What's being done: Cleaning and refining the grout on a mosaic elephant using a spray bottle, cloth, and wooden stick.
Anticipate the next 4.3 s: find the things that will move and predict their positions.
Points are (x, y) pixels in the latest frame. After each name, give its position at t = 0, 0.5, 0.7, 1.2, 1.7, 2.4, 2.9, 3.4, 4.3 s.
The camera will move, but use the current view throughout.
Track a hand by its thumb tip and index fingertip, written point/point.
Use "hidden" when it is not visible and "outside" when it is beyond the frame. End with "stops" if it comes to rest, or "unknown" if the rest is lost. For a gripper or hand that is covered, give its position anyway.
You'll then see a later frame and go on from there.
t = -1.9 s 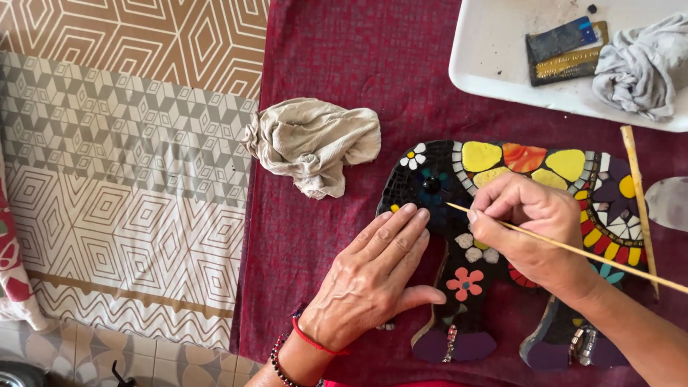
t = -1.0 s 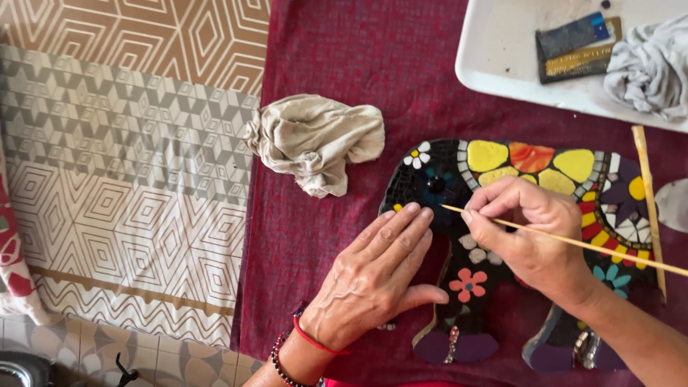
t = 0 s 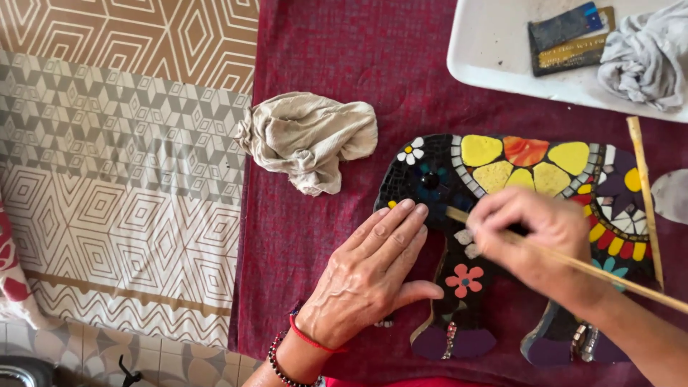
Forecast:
thin wooden skewer: (572, 261) (581, 255) (583, 254) (576, 251) (579, 243) (584, 236) (595, 216) (602, 207) (605, 216)
right hand: (471, 229)/(485, 239) (485, 203)/(501, 215) (484, 200)/(500, 212) (477, 205)/(494, 214) (483, 196)/(501, 210) (491, 186)/(498, 197) (490, 194)/(506, 203) (484, 185)/(496, 191) (490, 193)/(505, 205)

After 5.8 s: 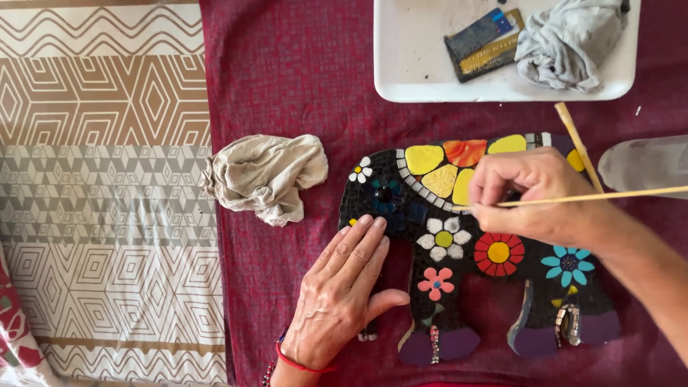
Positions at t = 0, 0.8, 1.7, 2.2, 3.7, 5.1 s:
thin wooden skewer: (586, 198) (567, 186) (484, 193) (486, 187) (471, 225) (474, 225)
left hand: (414, 296)/(388, 240) (414, 297)/(387, 241) (398, 307)/(364, 250) (395, 306)/(363, 248) (395, 306)/(362, 245) (395, 302)/(364, 251)
right hand: (478, 216)/(493, 218) (453, 163)/(461, 169) (389, 178)/(402, 184) (394, 184)/(408, 189) (376, 195)/(393, 201) (377, 197)/(393, 206)

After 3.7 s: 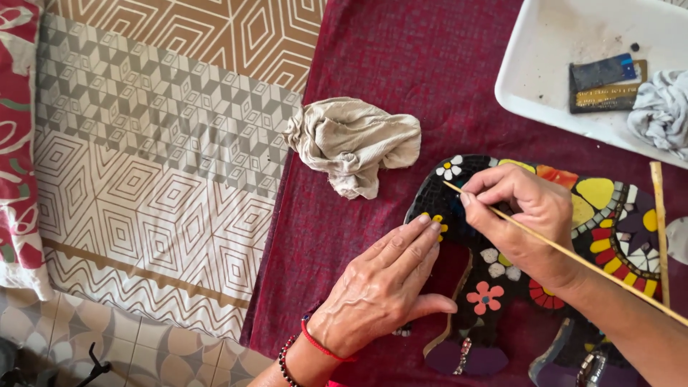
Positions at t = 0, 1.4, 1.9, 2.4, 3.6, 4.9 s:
thin wooden skewer: (564, 252) (568, 252) (569, 254) (569, 249) (554, 265) (544, 278)
left hand: (459, 309)/(438, 240) (461, 306)/(438, 247) (461, 306)/(440, 245) (460, 306)/(439, 247) (468, 322)/(444, 250) (461, 330)/(434, 265)
right hand: (463, 195)/(480, 206) (463, 197)/(481, 211) (462, 197)/(481, 209) (462, 199)/(480, 211) (444, 222)/(461, 230) (436, 243)/(452, 248)

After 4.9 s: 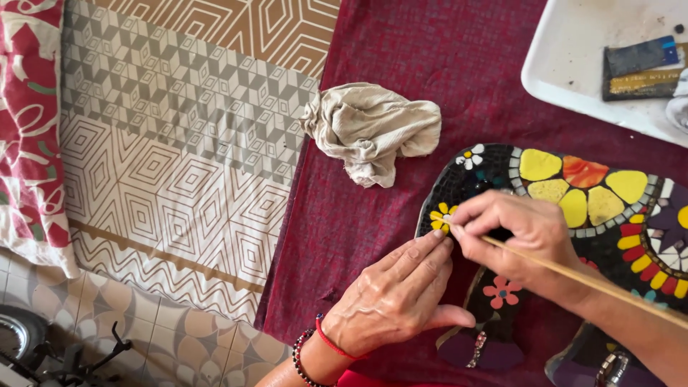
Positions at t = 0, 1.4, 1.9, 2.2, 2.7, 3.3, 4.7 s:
thin wooden skewer: (568, 272) (680, 272) (643, 351) (642, 345) (634, 340) (626, 339) (619, 340)
left hand: (477, 322)/(451, 255) (477, 321)/(453, 264) (463, 277)/(461, 260) (530, 333)/(529, 293) (538, 332)/(524, 287) stops
right hand: (453, 233)/(470, 239) (574, 217)/(595, 229) (547, 261)/(553, 268) (540, 259)/(552, 267) (542, 256)/(550, 264) (537, 262)/(551, 272) (548, 257)/(559, 267)

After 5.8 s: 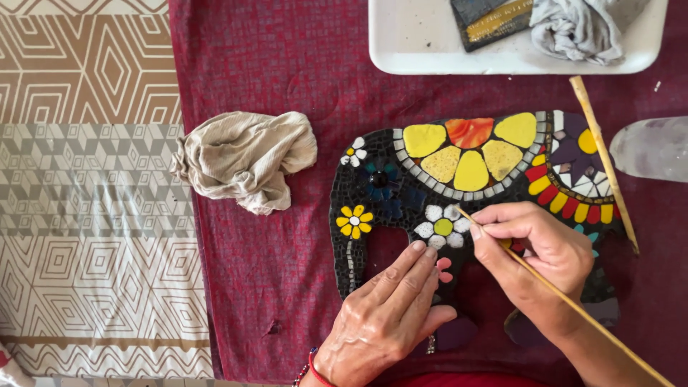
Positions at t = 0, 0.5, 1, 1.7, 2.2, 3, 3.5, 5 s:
thin wooden skewer: (559, 295) (550, 304) (558, 303) (549, 328) (557, 311) (557, 320) (554, 327) (543, 155)
left hand: (461, 307)/(440, 268) (461, 309)/(440, 269) (460, 307)/(440, 269) (460, 308)/(440, 271) (459, 308)/(438, 272) (468, 333)/(446, 285) (464, 333)/(445, 286) (462, 332)/(438, 294)
right hand: (475, 222)/(488, 235) (465, 243)/(478, 248) (480, 231)/(492, 241) (473, 259)/(478, 262) (482, 242)/(494, 250) (474, 268)/(489, 278) (469, 268)/(482, 277) (458, 217)/(486, 186)

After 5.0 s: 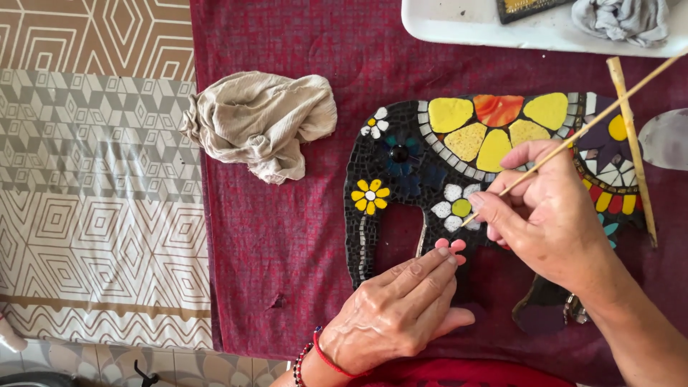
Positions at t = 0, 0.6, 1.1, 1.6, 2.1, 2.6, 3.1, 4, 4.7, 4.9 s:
thin wooden skewer: (574, 138) (574, 143) (577, 141) (579, 157) (571, 188) (570, 201) (580, 185) (580, 185) (574, 198) (574, 190)
right hand: (478, 199)/(509, 169) (470, 204)/(502, 180) (472, 203)/(508, 184) (473, 207)/(513, 191) (468, 214)/(514, 202) (472, 221)/(523, 211) (488, 205)/(542, 192) (484, 208)/(531, 198) (474, 221)/(523, 208) (474, 215)/(521, 203)

